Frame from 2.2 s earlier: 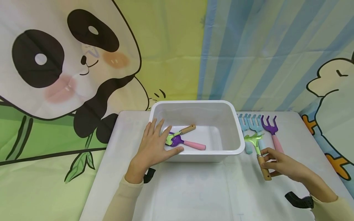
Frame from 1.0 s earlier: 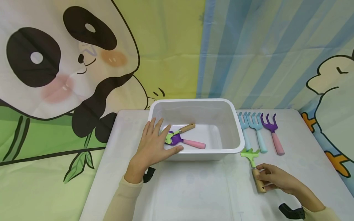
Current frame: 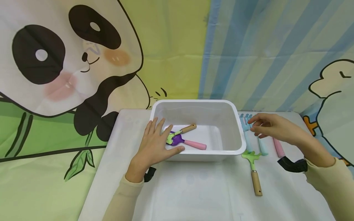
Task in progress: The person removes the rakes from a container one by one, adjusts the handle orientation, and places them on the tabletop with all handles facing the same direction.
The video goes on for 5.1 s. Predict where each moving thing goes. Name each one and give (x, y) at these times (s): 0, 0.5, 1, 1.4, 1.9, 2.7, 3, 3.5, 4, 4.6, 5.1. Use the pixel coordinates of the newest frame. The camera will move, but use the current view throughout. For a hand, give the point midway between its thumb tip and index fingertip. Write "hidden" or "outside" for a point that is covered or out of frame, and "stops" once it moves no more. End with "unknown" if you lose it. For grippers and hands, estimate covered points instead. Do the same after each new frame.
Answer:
green rake with wooden handle: (181, 131) (181, 131) (181, 131) (181, 131) (182, 132) (184, 130) (189, 128) (199, 122) (212, 123) (245, 132) (274, 153)
right hand: (249, 128) (208, 116) (179, 122) (178, 129) (180, 133) (185, 134) (189, 133) (199, 128) (212, 129) (244, 138) (271, 156)

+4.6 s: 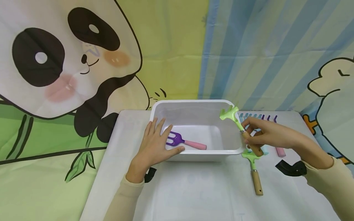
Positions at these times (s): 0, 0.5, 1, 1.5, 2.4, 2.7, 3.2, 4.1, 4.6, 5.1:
green rake with wooden handle: (243, 131) (273, 151) (281, 172) (277, 177) (271, 177) stops
right hand: (243, 137) (271, 154) (279, 175) (275, 181) (275, 170) (271, 149) (237, 122) (186, 130) (190, 143) (189, 145)

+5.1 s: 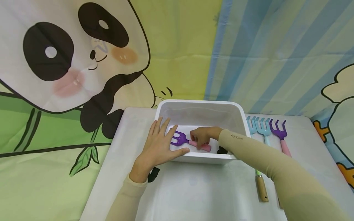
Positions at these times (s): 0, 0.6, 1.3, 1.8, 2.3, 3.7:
purple rake with pink handle: (190, 142) (192, 141) (199, 133) (209, 126) (229, 121) hidden
right hand: (194, 146) (195, 145) (204, 138) (213, 132) (233, 130) unknown

